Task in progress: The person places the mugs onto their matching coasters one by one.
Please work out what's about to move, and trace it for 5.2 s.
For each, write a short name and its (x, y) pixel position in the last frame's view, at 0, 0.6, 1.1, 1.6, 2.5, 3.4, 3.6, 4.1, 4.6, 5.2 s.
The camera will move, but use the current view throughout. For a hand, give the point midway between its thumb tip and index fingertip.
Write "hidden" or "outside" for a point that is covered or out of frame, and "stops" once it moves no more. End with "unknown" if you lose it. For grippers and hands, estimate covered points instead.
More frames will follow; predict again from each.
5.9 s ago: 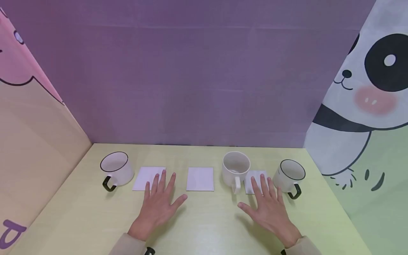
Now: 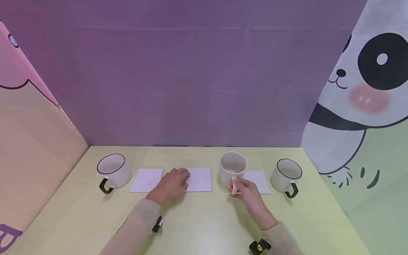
plain white mug with white handle: (233, 169) (233, 169) (233, 169) (232, 168) (232, 165) (224, 166) (223, 165) (219, 165) (215, 164) (212, 163)
right hand: (226, 181) (225, 181) (225, 181) (224, 180) (223, 177) (217, 177) (215, 176) (213, 177) (209, 175) (206, 175)

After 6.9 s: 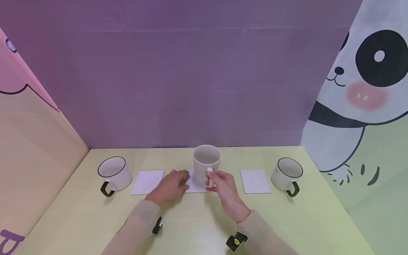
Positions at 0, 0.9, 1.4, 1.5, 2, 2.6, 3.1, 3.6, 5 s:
plain white mug with white handle: (207, 164) (202, 164) (201, 165) (201, 165) (201, 165) (199, 166) stops
right hand: (201, 173) (197, 172) (196, 172) (195, 172) (194, 172) (191, 176) (191, 177) (191, 180) (202, 186)

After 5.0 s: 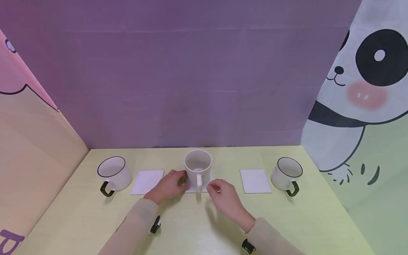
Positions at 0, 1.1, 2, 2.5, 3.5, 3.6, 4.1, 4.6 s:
right hand: (202, 186) (222, 180) (238, 175) (246, 173) (258, 170) (260, 169) (271, 167) (277, 167)

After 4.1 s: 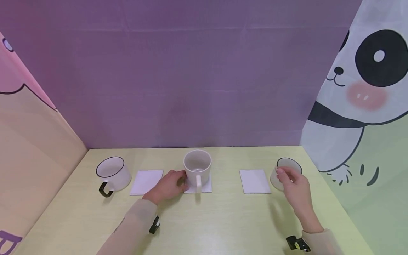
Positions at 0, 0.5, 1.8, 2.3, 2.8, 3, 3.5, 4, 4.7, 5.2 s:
left hand: (183, 180) (183, 180) (183, 181) (183, 181) (184, 180) (184, 180) (184, 180) (184, 180) (175, 172) (171, 167)
right hand: (270, 168) (277, 168) (290, 178) (286, 181) (282, 183) stops

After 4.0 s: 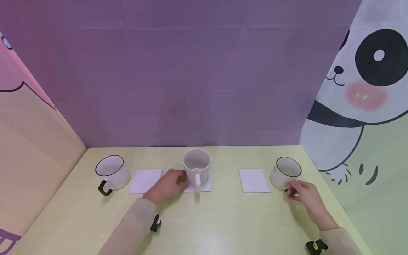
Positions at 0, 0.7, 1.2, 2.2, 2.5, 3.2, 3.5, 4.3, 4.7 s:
left hand: (183, 179) (175, 171) (171, 166) (180, 159) (183, 160) (192, 161) (196, 161) (212, 167) (217, 171)

